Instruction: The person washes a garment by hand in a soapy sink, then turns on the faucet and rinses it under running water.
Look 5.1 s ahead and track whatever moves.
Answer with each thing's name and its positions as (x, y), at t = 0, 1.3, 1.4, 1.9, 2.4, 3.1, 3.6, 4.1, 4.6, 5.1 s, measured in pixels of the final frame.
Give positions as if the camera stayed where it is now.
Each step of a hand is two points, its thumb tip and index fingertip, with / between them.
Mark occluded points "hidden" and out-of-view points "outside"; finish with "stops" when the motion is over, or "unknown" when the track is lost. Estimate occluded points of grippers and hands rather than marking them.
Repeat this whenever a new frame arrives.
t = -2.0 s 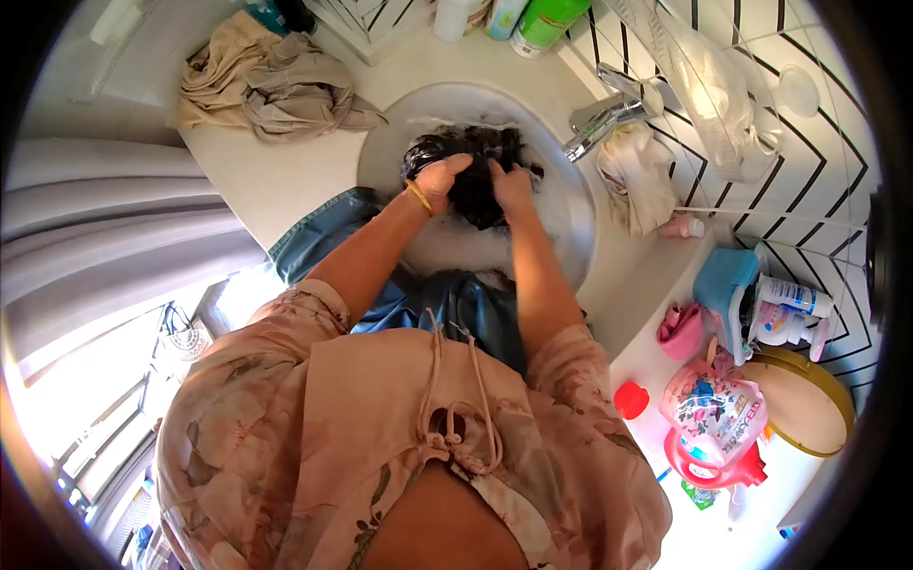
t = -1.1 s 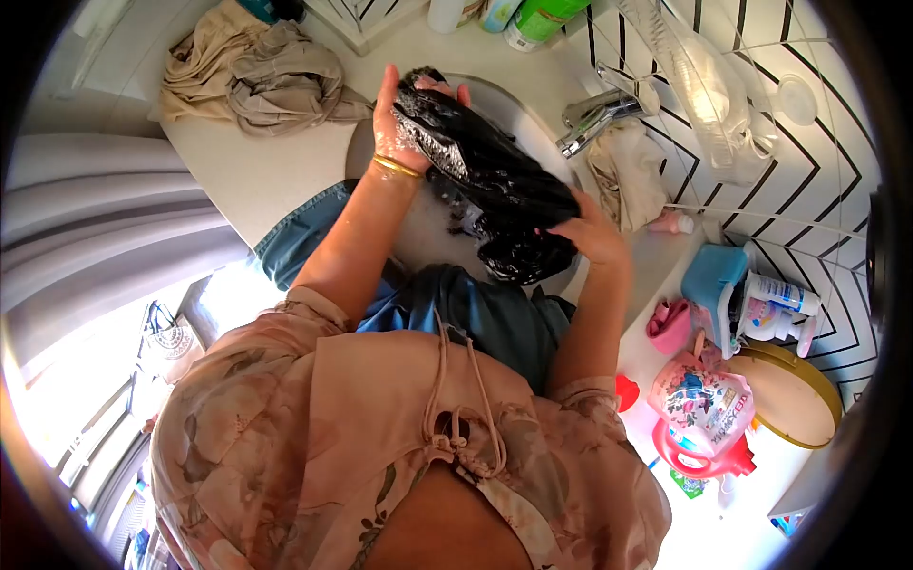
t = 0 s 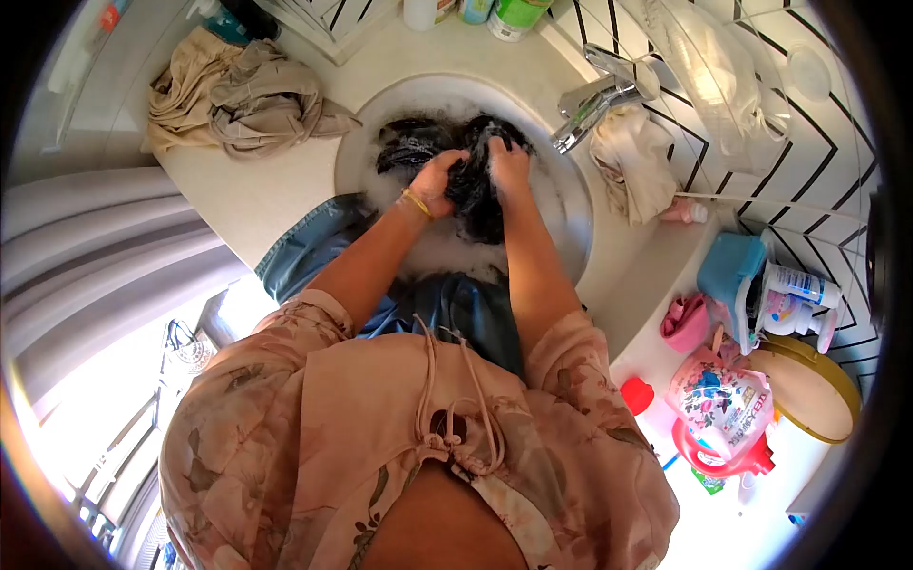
black garment: (468, 168) (461, 168) (457, 168) (460, 167) (456, 165) (459, 186) (468, 171) (455, 171) stops
left hand: (458, 148)/(473, 153) (450, 145)/(466, 145) (447, 145)/(466, 144) (447, 151)/(451, 152) (448, 188)/(447, 174) (342, 121)/(467, 108) (416, 82)/(436, 82) (436, 141)/(463, 148) (435, 137)/(458, 142) (437, 147)/(450, 153)
right hand: (491, 138)/(492, 142) (473, 152)/(490, 141) (461, 162)/(480, 144) (467, 179)/(491, 170) (440, 163)/(467, 153) (488, 222)/(498, 172) (505, 188)/(506, 164) (486, 154)/(485, 133) (458, 159)/(470, 152) (468, 175)/(485, 161)

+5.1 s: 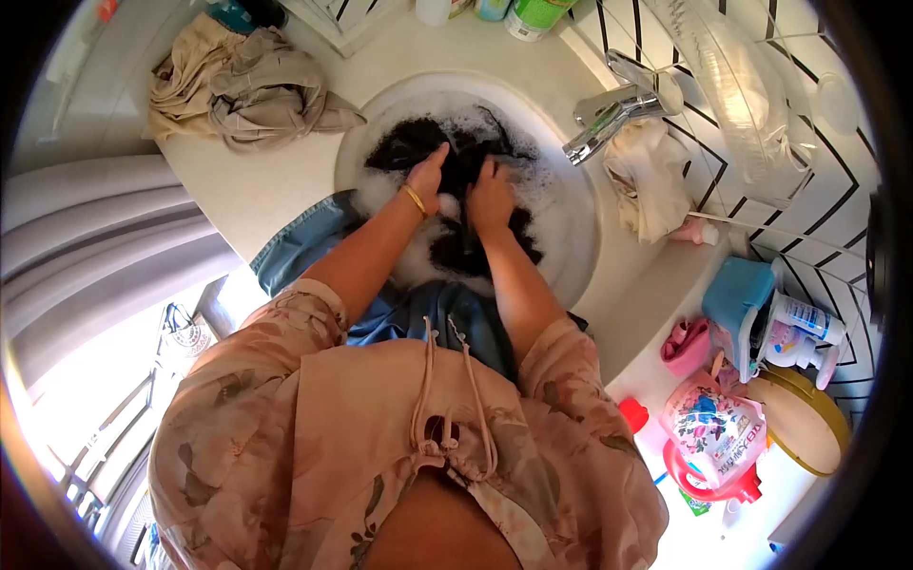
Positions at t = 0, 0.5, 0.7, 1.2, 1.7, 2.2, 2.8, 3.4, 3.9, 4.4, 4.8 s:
black garment: (456, 174) (463, 171) (460, 176) (458, 184) (473, 178) (490, 200) (473, 184) (481, 184) (453, 196) (462, 192) (447, 190)
left hand: (443, 148)/(457, 154) (425, 149)/(443, 152) (446, 145)/(465, 146) (449, 157)/(467, 163) (422, 155)/(442, 149) (506, 277)/(496, 280) (446, 180)/(435, 126) (436, 144)/(460, 145) (443, 158)/(429, 141) (431, 152)/(448, 157) (416, 126)/(434, 141)
right hand: (475, 179)/(493, 165) (430, 176)/(452, 158) (477, 151)/(481, 147) (484, 167)/(505, 157) (412, 195)/(429, 173) (498, 185)/(490, 149) (507, 173)/(531, 149) (420, 170)/(441, 165) (469, 165)/(481, 157) (455, 134)/(472, 137) (466, 164)/(473, 156)

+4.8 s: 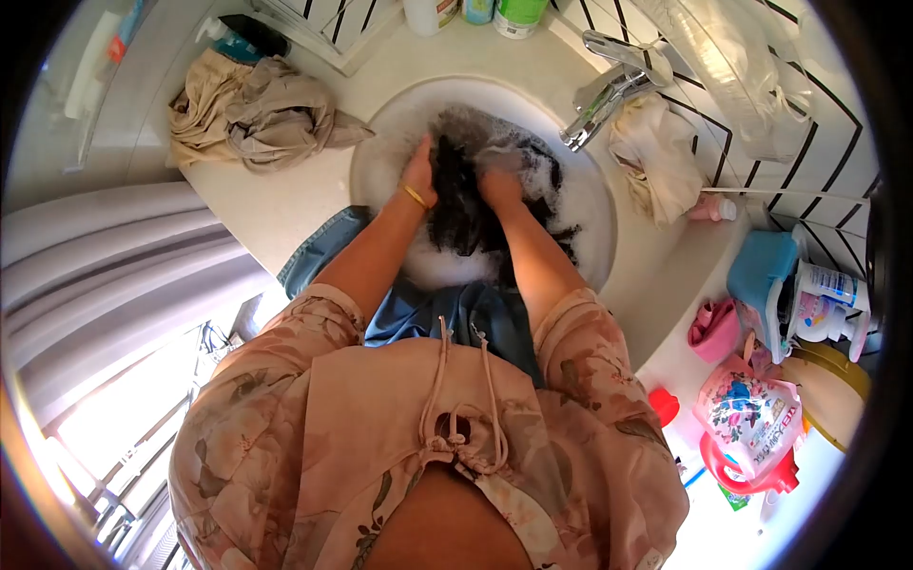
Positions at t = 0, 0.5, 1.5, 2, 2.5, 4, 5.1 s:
black garment: (464, 192) (480, 189) (468, 176) (490, 181) (462, 175) (490, 187) (491, 190)
left hand: (425, 133)/(446, 146) (446, 144)/(462, 146) (441, 138)/(462, 139) (414, 136)/(443, 129) (434, 135)/(450, 137) (442, 144)/(451, 145) (426, 141)/(448, 140)
right hand: (480, 166)/(487, 157) (459, 133)/(470, 141) (478, 121)/(491, 122) (451, 166)/(454, 136) (480, 138)/(498, 125) (437, 140)/(456, 138) (430, 163)/(439, 158)

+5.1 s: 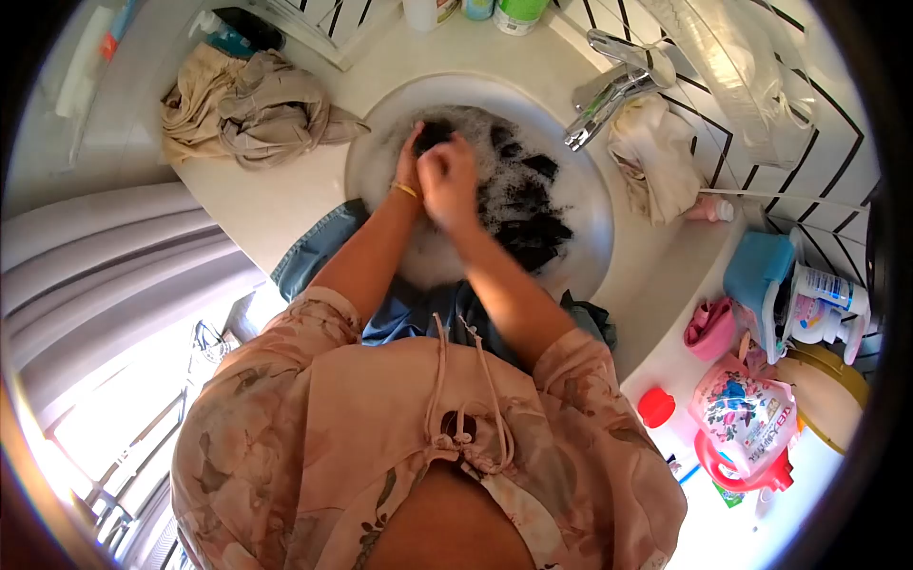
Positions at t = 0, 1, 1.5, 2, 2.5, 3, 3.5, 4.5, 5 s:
black garment: (488, 188) (485, 184) (459, 183) (455, 189) (446, 178) (489, 174) (453, 156) (464, 177) (459, 161)
left hand: (422, 138)/(444, 137) (417, 141)/(447, 140) (430, 146)/(444, 153) (441, 175)/(459, 164) (333, 135)/(451, 102) (437, 150)/(457, 150) (439, 139)/(461, 141) (422, 158)/(454, 151) (439, 145)/(455, 152)
right hand: (427, 160)/(435, 155) (427, 185)/(437, 167) (469, 162)/(481, 153) (439, 141)/(465, 137) (459, 253)/(456, 211) (546, 180)/(555, 156) (450, 172)/(456, 159) (422, 195)/(436, 171) (487, 181)/(502, 169)

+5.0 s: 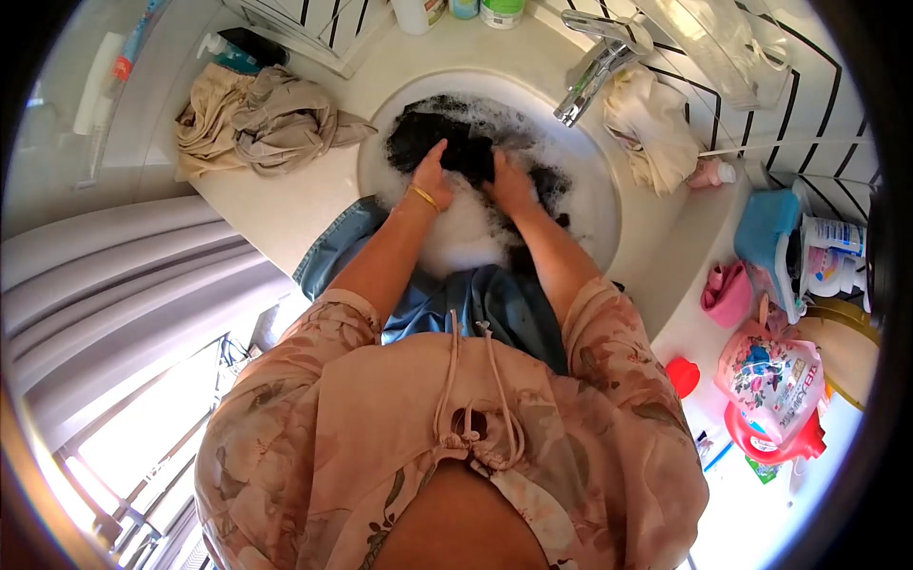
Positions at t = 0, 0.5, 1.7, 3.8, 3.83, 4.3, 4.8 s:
black garment: (465, 154) (462, 156) (441, 126) (479, 157) (478, 156) (467, 154) (471, 169)
left hand: (444, 140)/(460, 145) (451, 144)/(470, 142) (388, 84)/(430, 57) (472, 178)/(478, 154) (472, 179)/(478, 155) (470, 153)/(487, 154) (460, 169)/(465, 155)
right hand: (494, 171)/(507, 159) (452, 149)/(470, 135) (462, 168)/(495, 112) (521, 162)/(528, 137) (522, 167)/(529, 138) (521, 176)/(520, 146) (499, 162)/(499, 153)

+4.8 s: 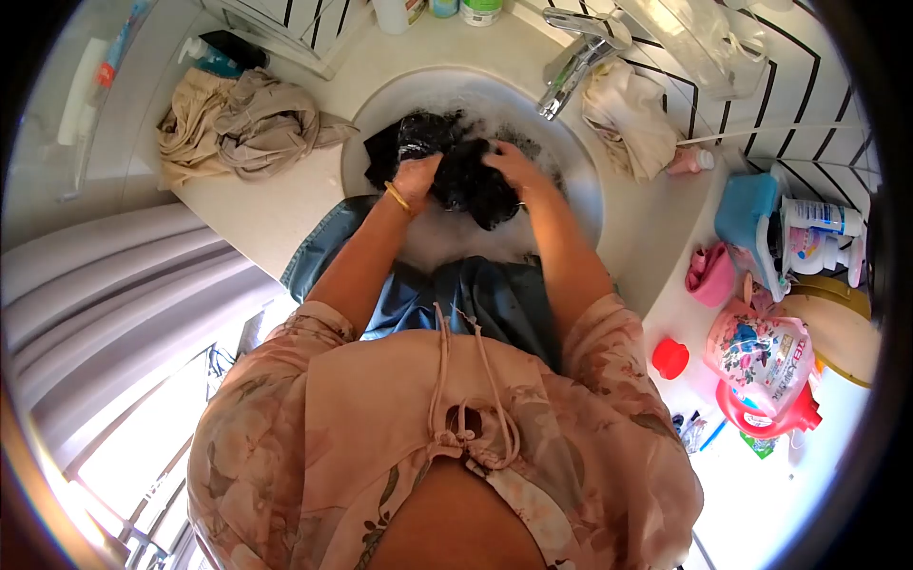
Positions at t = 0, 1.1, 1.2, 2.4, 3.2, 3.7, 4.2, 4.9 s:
black garment: (454, 165) (436, 173) (435, 171) (472, 158) (448, 146) (451, 157) (452, 159) (420, 159)
left hand: (443, 165)/(446, 151) (422, 178)/(406, 166) (422, 178)/(407, 165) (474, 156)/(482, 154) (466, 182)/(471, 166) (449, 162)/(454, 169) (450, 149)/(459, 150) (396, 173)/(432, 131)
right hand: (481, 157)/(480, 148) (484, 166)/(490, 165) (489, 169)/(493, 167) (521, 175)/(527, 168) (442, 165)/(456, 153) (484, 195)/(493, 175) (473, 172)/(482, 151) (486, 164)/(478, 133)

